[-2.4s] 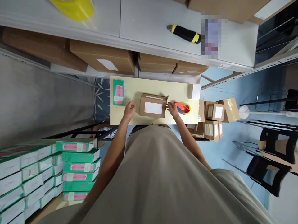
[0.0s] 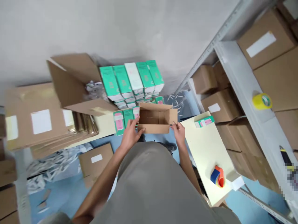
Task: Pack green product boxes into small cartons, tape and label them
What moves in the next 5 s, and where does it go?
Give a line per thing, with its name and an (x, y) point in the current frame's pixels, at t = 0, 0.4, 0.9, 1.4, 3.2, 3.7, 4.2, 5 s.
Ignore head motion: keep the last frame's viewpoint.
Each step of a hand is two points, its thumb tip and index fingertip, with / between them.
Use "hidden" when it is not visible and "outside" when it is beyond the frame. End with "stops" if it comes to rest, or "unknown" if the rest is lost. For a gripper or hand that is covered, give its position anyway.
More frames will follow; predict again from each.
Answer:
small brown cardboard carton: (155, 118) (124, 118) (124, 114) (122, 113) (123, 115) (122, 114) (123, 114) (121, 113)
crumpled white paper wad: hidden hidden hidden hidden hidden hidden (82, 86) (114, 117)
left hand: (143, 128)/(141, 117) (113, 130)/(108, 120) (100, 93)/(98, 91) (98, 93)/(94, 92) (97, 96)/(97, 95) (108, 93)/(102, 91) (83, 87)/(78, 77) (92, 84)/(92, 79)
right hand: (173, 122)/(173, 126) (140, 114)/(147, 118) (138, 111)/(142, 115) (137, 109)/(144, 114) (138, 113)/(143, 118) (137, 111)/(143, 117) stops

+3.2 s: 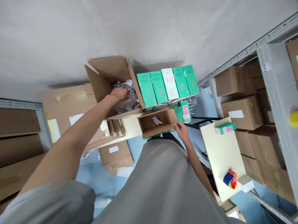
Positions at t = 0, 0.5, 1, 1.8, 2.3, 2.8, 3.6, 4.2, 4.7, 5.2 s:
small brown cardboard carton: (156, 123) (156, 121) (157, 121) (155, 120) (155, 122) (161, 123) (171, 125) (223, 146) (235, 153) (229, 151)
crumpled white paper wad: (157, 121) (156, 120) (157, 119) (156, 121) (157, 122) (162, 123) (171, 125) (220, 146) (229, 152) (229, 152)
crumpled white paper wad: hidden hidden (122, 94) (145, 122) (145, 123) (152, 122) (161, 122) (212, 136) (223, 143) (223, 143)
crumpled white paper wad: hidden hidden hidden hidden hidden (140, 114) (176, 125) (221, 150) (230, 156) (230, 156)
left hand: (127, 98)/(128, 97) (137, 96)/(131, 93) (131, 99)/(124, 87) (128, 89)/(126, 83) unknown

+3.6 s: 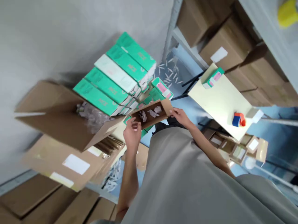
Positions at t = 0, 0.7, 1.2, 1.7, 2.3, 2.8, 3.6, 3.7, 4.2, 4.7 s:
small brown cardboard carton: (150, 114) (216, 100) (232, 97) (226, 99) (224, 100) (227, 100) (226, 99) (221, 98) (157, 115) (136, 120)
green and pink product box: (214, 78) (214, 78) (214, 78) (217, 75) (232, 98) (225, 99) (226, 97) (220, 95) (154, 112) (135, 120)
crumpled white paper wad: (152, 113) (213, 101) (226, 99) (226, 99) hidden hidden hidden hidden hidden hidden
crumpled white paper wad: (143, 116) (202, 96) (217, 94) (217, 94) hidden hidden hidden hidden hidden hidden
crumpled white paper wad: (158, 110) (216, 103) (229, 103) (229, 103) hidden hidden hidden hidden hidden hidden
left hand: (138, 123)/(135, 118) (198, 97)/(199, 95) (216, 90)/(213, 87) (214, 84)/(211, 81) (224, 93)/(232, 90) (219, 94)/(223, 93) (214, 95)/(211, 97) (206, 96)/(204, 98) (144, 126)/(145, 127) (110, 138)/(112, 136)
right hand: (168, 110)/(171, 115) (235, 109)/(223, 112) (244, 107)/(235, 111) (230, 107)/(233, 104) (229, 109)/(233, 105) (234, 109)/(233, 111) (237, 106)/(234, 110) (235, 104)/(230, 108) (173, 108)/(175, 111) (151, 115)/(157, 115)

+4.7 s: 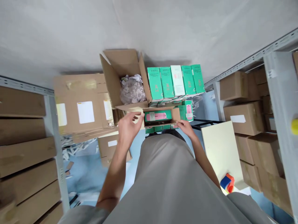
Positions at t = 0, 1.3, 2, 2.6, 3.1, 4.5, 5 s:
small brown cardboard carton: (160, 116) (158, 118) (166, 117) (159, 118) (159, 117) (160, 117) (174, 120)
green and pink product box: (158, 116) (157, 116) (168, 116) (157, 117) (156, 116) (155, 116) (173, 119)
crumpled white paper wad: hidden hidden (166, 112) (167, 113) (167, 113) (168, 112) (183, 119)
crumpled white paper wad: hidden hidden hidden hidden hidden (161, 116) (180, 117)
right hand: (174, 121)/(177, 125) (174, 121)/(173, 126) (174, 120)/(173, 124) (174, 121)/(173, 127) (174, 121)/(173, 126) (173, 120)/(175, 125) (189, 128)/(190, 136)

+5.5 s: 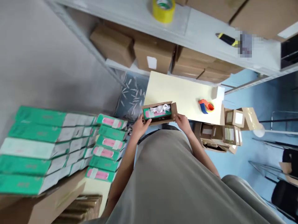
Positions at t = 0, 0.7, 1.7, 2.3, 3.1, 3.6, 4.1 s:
small brown cardboard carton: (159, 113) (180, 101) (183, 98) (182, 102) (180, 103) (182, 101) (181, 100)
green and pink product box: (156, 113) (178, 98) (183, 97) (183, 97) (183, 97) (183, 97) hidden
crumpled white paper wad: (166, 108) hidden (189, 96) (189, 96) hidden hidden hidden
crumpled white paper wad: (157, 110) (189, 94) (188, 92) (188, 92) (188, 92) (188, 92) hidden
left hand: (150, 120)/(147, 115) (174, 105)/(171, 100) (179, 100)/(176, 88) (180, 108)/(176, 91) (178, 109)/(178, 92) (179, 103)/(178, 94) (175, 98)/(175, 99)
right hand: (176, 112)/(178, 119) (188, 99)/(187, 95) (196, 93)/(195, 95) (195, 98)/(193, 99) (187, 100)/(187, 100) (191, 106)/(194, 96) (191, 101)/(188, 101)

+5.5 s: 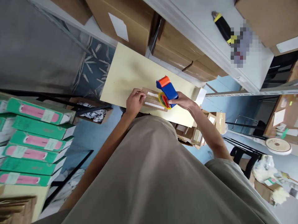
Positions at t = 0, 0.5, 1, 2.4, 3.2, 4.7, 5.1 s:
small brown cardboard carton: (154, 100) (155, 102) (153, 101) (148, 99) (147, 99) (154, 100) (155, 100)
blue and orange tape dispenser: (167, 91) (158, 96) (157, 99) (162, 100) (161, 103) hidden (178, 105)
left hand: (145, 96)/(145, 97) (144, 96)/(145, 96) (141, 89)/(145, 97) (136, 92)/(135, 96) (142, 96)/(140, 98) (142, 95)/(139, 97) (142, 96)/(142, 97)
right hand: (168, 103)/(167, 100) (158, 103)/(164, 103) (158, 105)/(162, 105) (158, 104)/(166, 106) (157, 108)/(165, 108) unknown

